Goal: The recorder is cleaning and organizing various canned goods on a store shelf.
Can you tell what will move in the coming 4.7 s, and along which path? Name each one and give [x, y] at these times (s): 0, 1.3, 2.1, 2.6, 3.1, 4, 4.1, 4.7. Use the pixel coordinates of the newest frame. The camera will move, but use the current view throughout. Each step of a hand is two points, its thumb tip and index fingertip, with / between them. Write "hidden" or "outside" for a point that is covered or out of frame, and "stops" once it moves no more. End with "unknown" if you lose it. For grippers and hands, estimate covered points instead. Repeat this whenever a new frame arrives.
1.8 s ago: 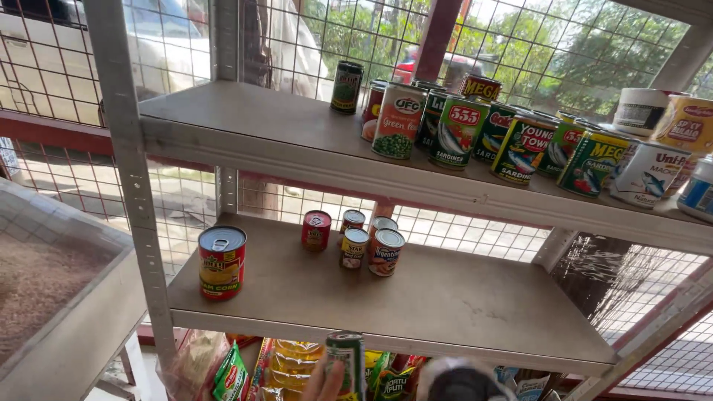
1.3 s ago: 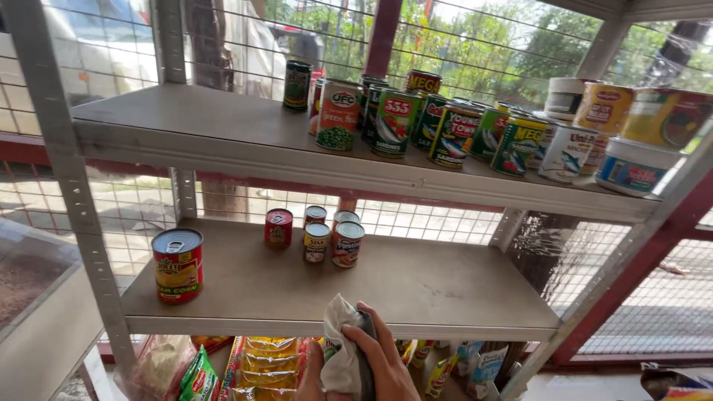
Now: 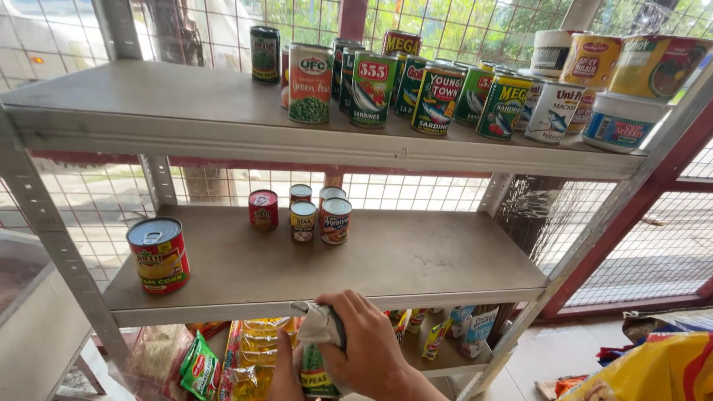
green can of green peas: [317, 370] hidden [306, 347] [323, 354] [325, 346] [344, 354] [353, 354] [333, 360]
white and dark gray cleaning cloth: [320, 325] hidden [314, 331] [340, 322] [323, 340] [363, 323] [378, 308] [346, 340]

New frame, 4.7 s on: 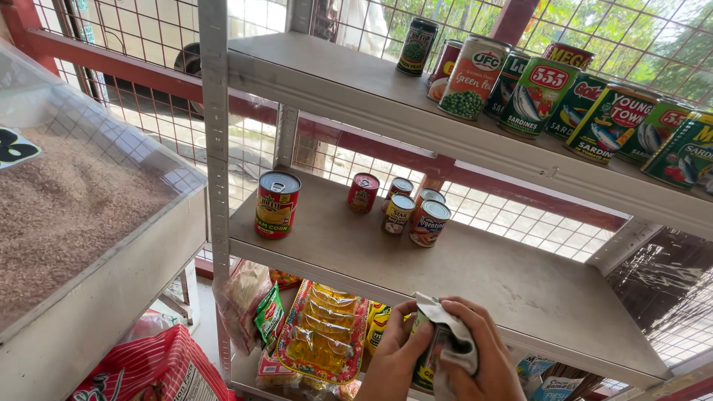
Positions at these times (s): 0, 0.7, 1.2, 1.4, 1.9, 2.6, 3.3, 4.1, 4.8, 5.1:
green can of green peas: [426, 354] [435, 349] [440, 353] [440, 341] [435, 346] [417, 348] [422, 345] [396, 349] [395, 355] [416, 347]
white and dark gray cleaning cloth: [450, 340] [468, 334] [471, 326] [461, 340] [458, 343] [434, 339] [462, 331] [425, 338] [428, 334] [444, 328]
left hand: [423, 323]/[424, 305] [414, 320]/[433, 308] [425, 323]/[442, 310] [428, 327]/[438, 308] [420, 323]/[433, 306] [396, 314]/[424, 307] [390, 306]/[422, 308] [378, 308]/[423, 307] [391, 322]/[412, 316] [408, 318]/[420, 305]
right hand: [440, 349]/[450, 302] [453, 325]/[464, 296] [457, 319]/[466, 292] [436, 347]/[455, 304] [434, 340]/[453, 298] [440, 352]/[431, 313] [455, 329]/[479, 308] [414, 353]/[436, 303] [416, 350]/[441, 303] [432, 325]/[447, 293]

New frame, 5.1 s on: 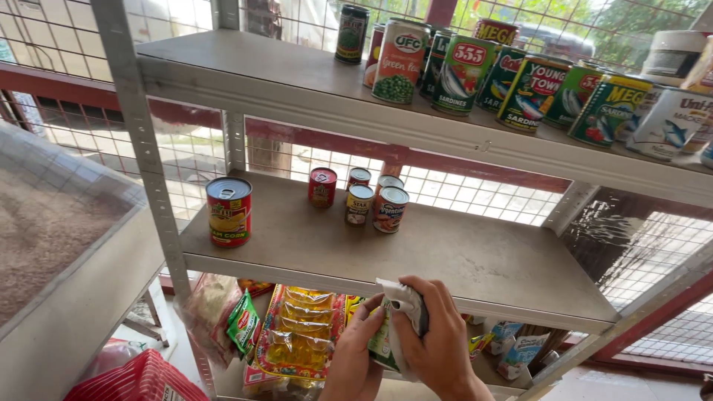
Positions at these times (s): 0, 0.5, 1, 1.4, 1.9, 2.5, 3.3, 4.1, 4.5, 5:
green can of green peas: [384, 338] [377, 349] [368, 341] [371, 349] [382, 349] [375, 344] [393, 341] [400, 345] [404, 338] [399, 343]
white and dark gray cleaning cloth: [405, 315] [391, 320] [382, 323] [385, 323] [399, 324] [393, 315] [419, 302] [429, 315] [424, 314] [421, 309]
left hand: [374, 311]/[385, 296] [364, 315]/[384, 311] [366, 313]/[385, 302] [358, 305]/[385, 302] [349, 305]/[384, 296] [336, 300]/[391, 308] [346, 308]/[396, 302] [388, 324]/[395, 299] [399, 329]/[409, 314] [377, 316]/[397, 307]
right hand: [394, 314]/[405, 281] [376, 332]/[390, 289] [377, 337]/[388, 294] [383, 329]/[394, 290] [385, 332]/[396, 289] [389, 315]/[391, 284] [411, 298]/[420, 270] [410, 306]/[429, 279] [407, 316]/[430, 281] [410, 308]/[423, 273]

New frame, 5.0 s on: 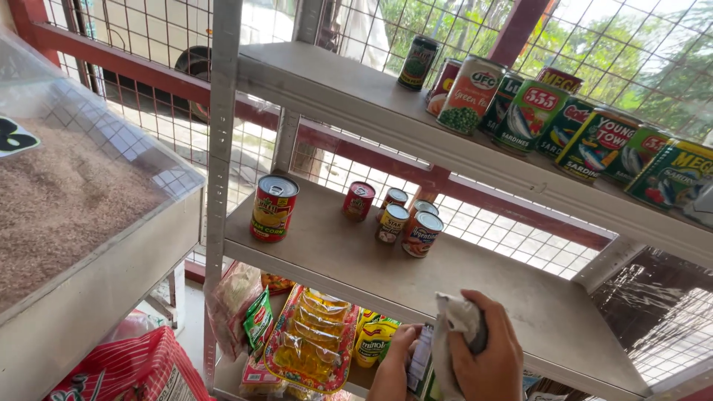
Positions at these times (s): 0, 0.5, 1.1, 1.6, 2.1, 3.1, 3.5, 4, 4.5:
green can of green peas: [423, 362] [431, 360] [424, 351] [417, 348] [418, 347] [408, 359] [413, 350] [411, 344] [420, 349]
white and dark gray cleaning cloth: [459, 331] [472, 339] [467, 337] [473, 325] [479, 341] [441, 360] [441, 362] [440, 366] [473, 330]
left hand: [405, 330]/[425, 325] [423, 350]/[425, 325] [414, 336]/[418, 316] [405, 331]/[411, 313] [400, 324]/[411, 308] [403, 327]/[425, 315] [412, 330]/[424, 313] [401, 321]/[424, 316] [404, 321]/[428, 313]
right hand: [448, 327]/[466, 296] [449, 343]/[472, 303] [447, 347]/[472, 302] [452, 323]/[491, 289] [456, 347]/[481, 304] [428, 384]/[446, 325] [442, 388]/[446, 332] [439, 373]/[447, 327] [471, 342]/[480, 298]

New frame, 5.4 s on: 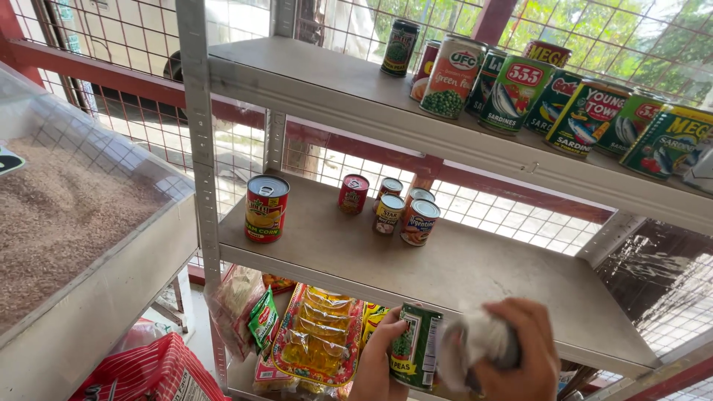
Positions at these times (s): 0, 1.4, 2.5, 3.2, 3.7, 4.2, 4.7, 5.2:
green can of green peas: [416, 346] [407, 337] [402, 324] [416, 345] [414, 331] [415, 330] [416, 341] [418, 348]
white and dark gray cleaning cloth: [479, 345] [446, 321] [427, 359] [463, 322] [451, 355] [429, 350] [464, 368] [445, 351]
left hand: [400, 321]/[414, 306] [393, 310]/[409, 312] [392, 317]/[403, 296] [406, 325]/[418, 310] [390, 308]/[415, 308] [396, 310]/[423, 311] [395, 308]/[423, 315] [402, 313]/[430, 317]
right hand: [462, 343]/[481, 310] [446, 337]/[452, 294] [432, 364]/[432, 322] [463, 332]/[467, 292] [456, 360]/[457, 316] [446, 355]/[444, 308] [451, 360]/[464, 326] [450, 366]/[448, 323]

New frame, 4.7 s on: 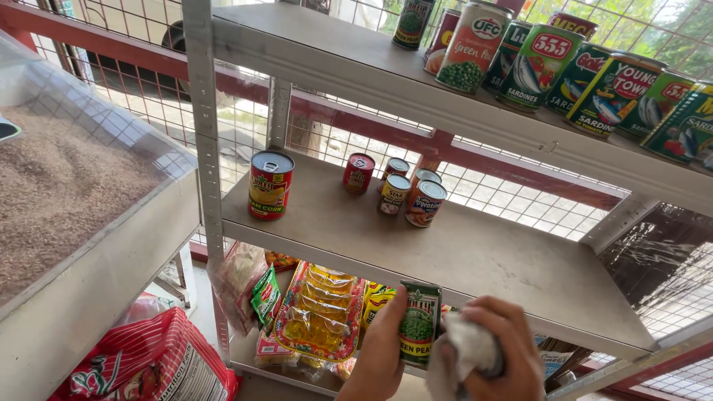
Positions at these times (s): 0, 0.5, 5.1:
green can of green peas: [418, 323] [419, 330] outside
white and dark gray cleaning cloth: [467, 351] [447, 333] hidden
left hand: [397, 291]/[425, 297] [403, 295]/[431, 300] [425, 184]/[415, 174]
right hand: [453, 342]/[468, 309] [452, 348]/[452, 306] unknown

